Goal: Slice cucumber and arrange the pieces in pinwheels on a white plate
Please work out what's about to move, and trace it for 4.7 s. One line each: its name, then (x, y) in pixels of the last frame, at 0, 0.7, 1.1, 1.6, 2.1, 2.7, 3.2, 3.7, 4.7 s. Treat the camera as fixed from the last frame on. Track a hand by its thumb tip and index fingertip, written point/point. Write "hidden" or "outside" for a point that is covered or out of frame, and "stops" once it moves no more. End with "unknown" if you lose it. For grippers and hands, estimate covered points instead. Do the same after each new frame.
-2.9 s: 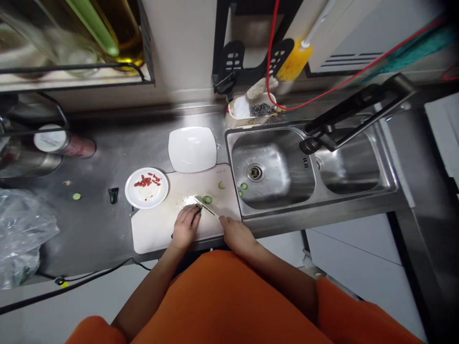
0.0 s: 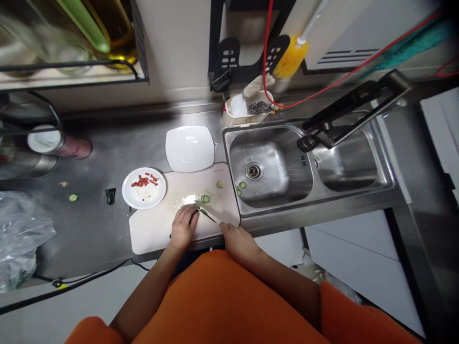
kitchen knife: (209, 215) (201, 206) (204, 205) (207, 214) (207, 213) (204, 211) (200, 206) (208, 213) (205, 213)
right hand: (230, 235)/(223, 230) (220, 223)/(215, 222) (225, 223)/(218, 220) (227, 232)/(220, 228) (227, 233)/(221, 230) (224, 229)/(217, 227) (220, 223)/(214, 220) (229, 234)/(221, 230) (225, 230)/(218, 229)

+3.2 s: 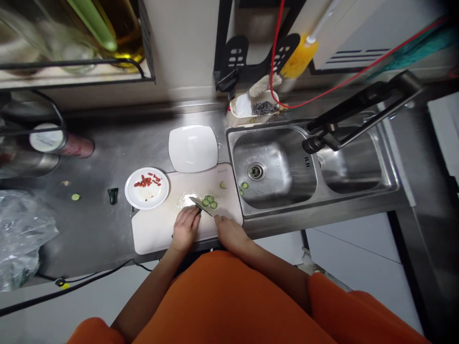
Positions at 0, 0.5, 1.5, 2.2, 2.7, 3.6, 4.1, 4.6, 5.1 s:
kitchen knife: (204, 207) (211, 215) (209, 214) (203, 206) (204, 213) (221, 207) (222, 221) (228, 212) (217, 220)
long dark green cucumber: (186, 223) (187, 222) (186, 222) (188, 221) (142, 228) (139, 235) stops
cucumber slice: hidden hidden hidden hidden hidden hidden (205, 199) (202, 202) (189, 203)
left hand: (199, 215)/(201, 208) (199, 216)/(200, 209) (199, 215)/(200, 209) (199, 216)/(201, 208) (148, 222)/(142, 215) (217, 211)/(215, 208) (207, 197)/(206, 195) (202, 203)/(203, 199) (187, 203)/(187, 200)
right hand: (223, 224)/(217, 221) (232, 236)/(225, 231) (229, 232)/(222, 230) (222, 224)/(216, 221) (226, 225)/(218, 221) (230, 221)/(222, 208) (241, 233)/(232, 222) (249, 231)/(239, 220) (234, 232)/(228, 231)

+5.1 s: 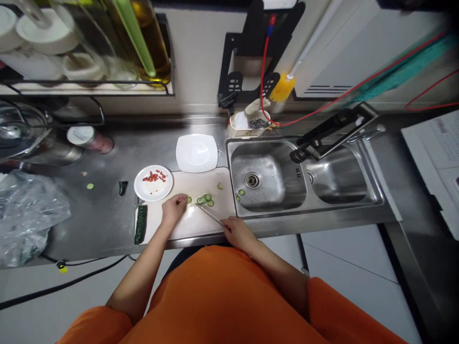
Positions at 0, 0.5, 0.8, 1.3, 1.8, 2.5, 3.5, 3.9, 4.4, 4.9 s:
kitchen knife: (212, 216) (209, 211) (202, 210) (199, 209) (198, 208) (208, 216) (209, 215) (209, 216) (210, 215) (209, 209)
cucumber slice: (189, 200) (189, 199) (189, 199) (189, 198) (189, 198) (189, 199) (175, 197) stops
cucumber slice: hidden hidden hidden hidden hidden hidden hidden (206, 195) (208, 196) (191, 201)
left hand: (186, 199)/(187, 197) (187, 201)/(186, 197) (188, 200)/(187, 197) (187, 201)/(187, 197) (187, 201)/(186, 197) (187, 202)/(187, 197) (173, 199)/(176, 196) (208, 196)/(209, 192) (208, 195)/(209, 196) (189, 200)/(190, 198)
right hand: (227, 227)/(221, 228) (222, 225)/(217, 219) (217, 226)/(210, 218) (215, 226)/(207, 219) (214, 225)/(206, 220) (226, 235)/(218, 228) (228, 233)/(219, 227) (227, 231)/(219, 226) (227, 230)/(219, 225) (227, 228)/(219, 221)

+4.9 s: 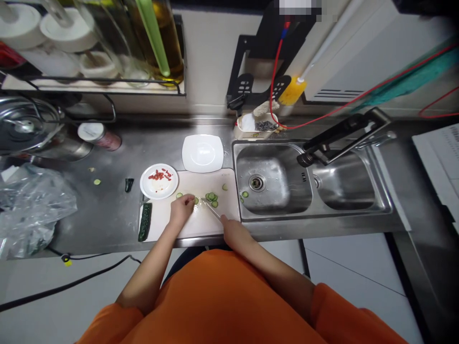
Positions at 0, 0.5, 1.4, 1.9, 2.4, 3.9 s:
cucumber slice: (196, 201) (196, 201) (197, 202) (197, 202) (197, 201) (179, 196)
left hand: (193, 200)/(195, 198) (194, 204)/(194, 200) (194, 203)/(194, 200) (194, 203)/(194, 200) (194, 203)/(194, 200) (209, 197)/(211, 193)
right hand: (231, 230)/(223, 222) (226, 231)/(218, 223) (222, 230)/(215, 223) (222, 229)/(216, 223) (223, 231)/(215, 223) (231, 235)/(223, 229)

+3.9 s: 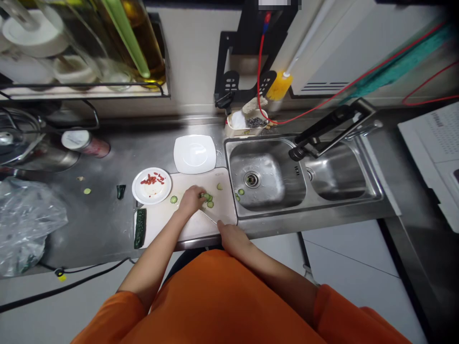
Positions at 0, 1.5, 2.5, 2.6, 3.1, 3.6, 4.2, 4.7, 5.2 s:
cucumber slice: (203, 195) (190, 202) (190, 203) (191, 203) (185, 201) (174, 199) stops
cucumber slice: hidden hidden hidden hidden hidden hidden (202, 198) (191, 202) (191, 202)
left hand: (204, 197)/(206, 194) (190, 205)/(190, 200) (190, 205)/(190, 201) (189, 205)/(189, 201) (182, 203)/(182, 203) (175, 201)/(175, 200) (201, 199)/(202, 196) (188, 201)/(191, 202) (190, 205)/(190, 202)
right hand: (228, 234)/(220, 228) (222, 229)/(215, 223) (217, 230)/(211, 224) (218, 231)/(211, 224) (227, 236)/(219, 230) (227, 235)/(219, 229) (227, 234)/(219, 229) (228, 234)/(221, 227) (226, 230)/(219, 224)

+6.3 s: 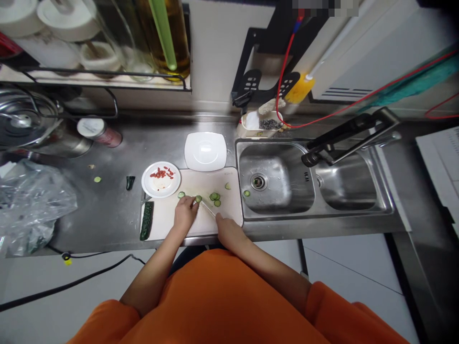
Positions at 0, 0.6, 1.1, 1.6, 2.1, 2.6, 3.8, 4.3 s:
kitchen knife: (209, 208) (215, 214) (216, 215) (215, 214) (216, 214) (216, 212) (209, 207) (209, 207)
cucumber slice: (199, 199) (199, 199) (182, 195) stops
cucumber slice: hidden hidden hidden hidden (213, 196) (199, 198) stops
left hand: (197, 202)/(197, 198) (197, 202)/(197, 199) (180, 196)/(178, 196) (205, 195)/(206, 189) (212, 196)/(213, 196) (197, 197)/(198, 197) stops
right hand: (224, 228)/(218, 221) (233, 234)/(225, 227) (233, 233)/(226, 227) (232, 232)/(225, 227) (232, 232)/(225, 227) (234, 232)/(226, 224) (224, 227)/(218, 218) (225, 228)/(217, 220)

